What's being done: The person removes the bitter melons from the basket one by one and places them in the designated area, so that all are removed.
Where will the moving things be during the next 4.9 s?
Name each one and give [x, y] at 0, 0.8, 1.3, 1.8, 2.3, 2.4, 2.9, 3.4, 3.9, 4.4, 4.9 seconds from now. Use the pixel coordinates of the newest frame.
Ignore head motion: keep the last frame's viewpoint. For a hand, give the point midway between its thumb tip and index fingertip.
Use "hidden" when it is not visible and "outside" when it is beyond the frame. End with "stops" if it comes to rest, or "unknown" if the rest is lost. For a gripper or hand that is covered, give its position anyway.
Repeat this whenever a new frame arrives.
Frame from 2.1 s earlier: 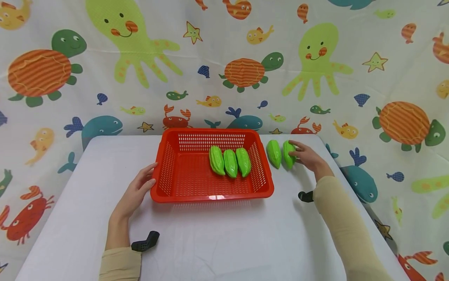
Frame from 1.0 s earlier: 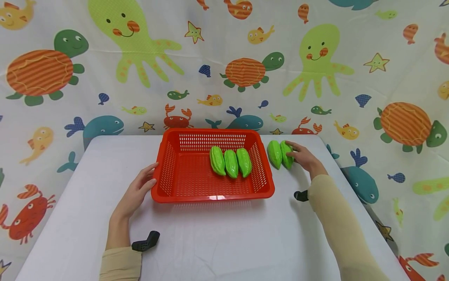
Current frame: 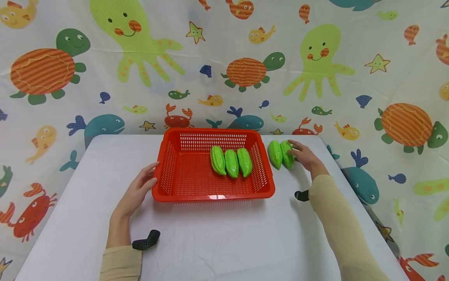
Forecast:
right hand: [285, 146] [290, 133] unknown

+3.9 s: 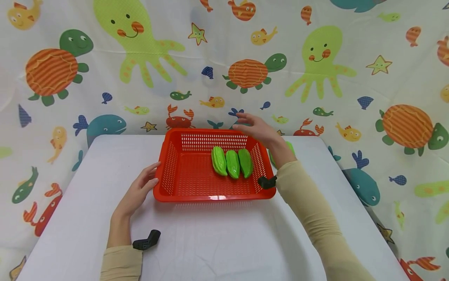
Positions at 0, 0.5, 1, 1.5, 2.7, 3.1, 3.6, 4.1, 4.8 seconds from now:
right hand: [230, 121] [226, 124] [220, 131] [218, 135] [213, 146] [212, 148] [208, 152] [206, 158] [205, 161]

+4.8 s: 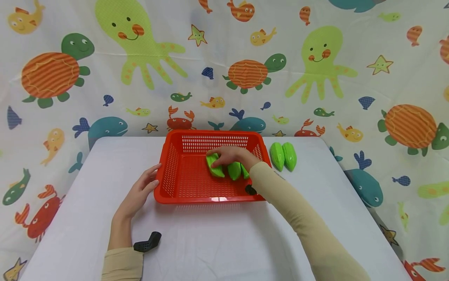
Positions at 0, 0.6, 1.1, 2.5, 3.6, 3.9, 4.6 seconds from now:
green toy bitter melon: [215, 165] [216, 164] [215, 160] [221, 142] [244, 136] [253, 137] [267, 141]
right hand: [204, 161] [204, 160] [203, 157] [210, 137] [236, 128] [246, 130] [261, 133]

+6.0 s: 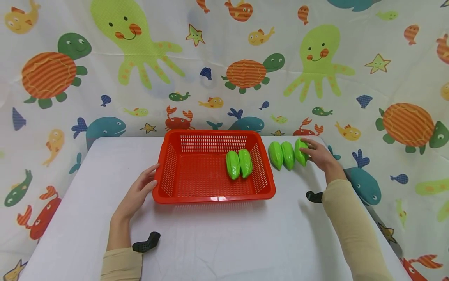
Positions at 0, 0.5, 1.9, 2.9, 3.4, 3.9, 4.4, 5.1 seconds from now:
right hand: [297, 144] [298, 149] [296, 149] [298, 148] [298, 141] [289, 130] [275, 122] [257, 120]

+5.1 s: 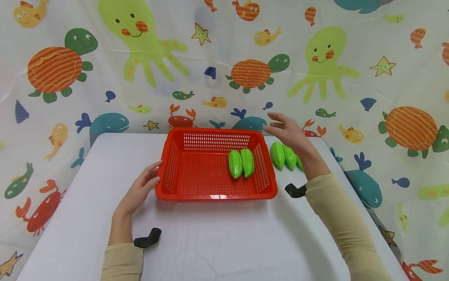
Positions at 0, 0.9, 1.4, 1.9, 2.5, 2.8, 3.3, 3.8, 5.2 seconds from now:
right hand: [262, 120] [245, 125] [242, 129] [238, 133] [232, 139] [231, 142] [231, 149] [230, 151] [226, 157]

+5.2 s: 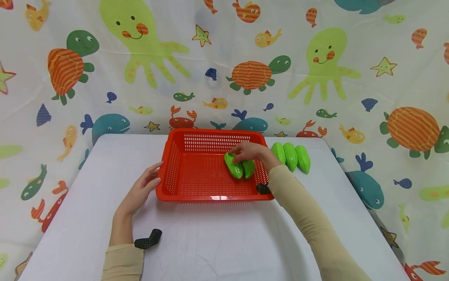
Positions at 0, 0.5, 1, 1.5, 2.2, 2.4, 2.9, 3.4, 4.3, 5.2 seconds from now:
green toy bitter melon: [233, 165] [230, 164] [229, 163] [225, 161] [225, 161] [226, 158] [226, 147] [231, 138] [256, 139] [283, 160]
right hand: [226, 159] [220, 157] [218, 158] [215, 159] [214, 159] [215, 155] [217, 142] [223, 131] [252, 131] [280, 154]

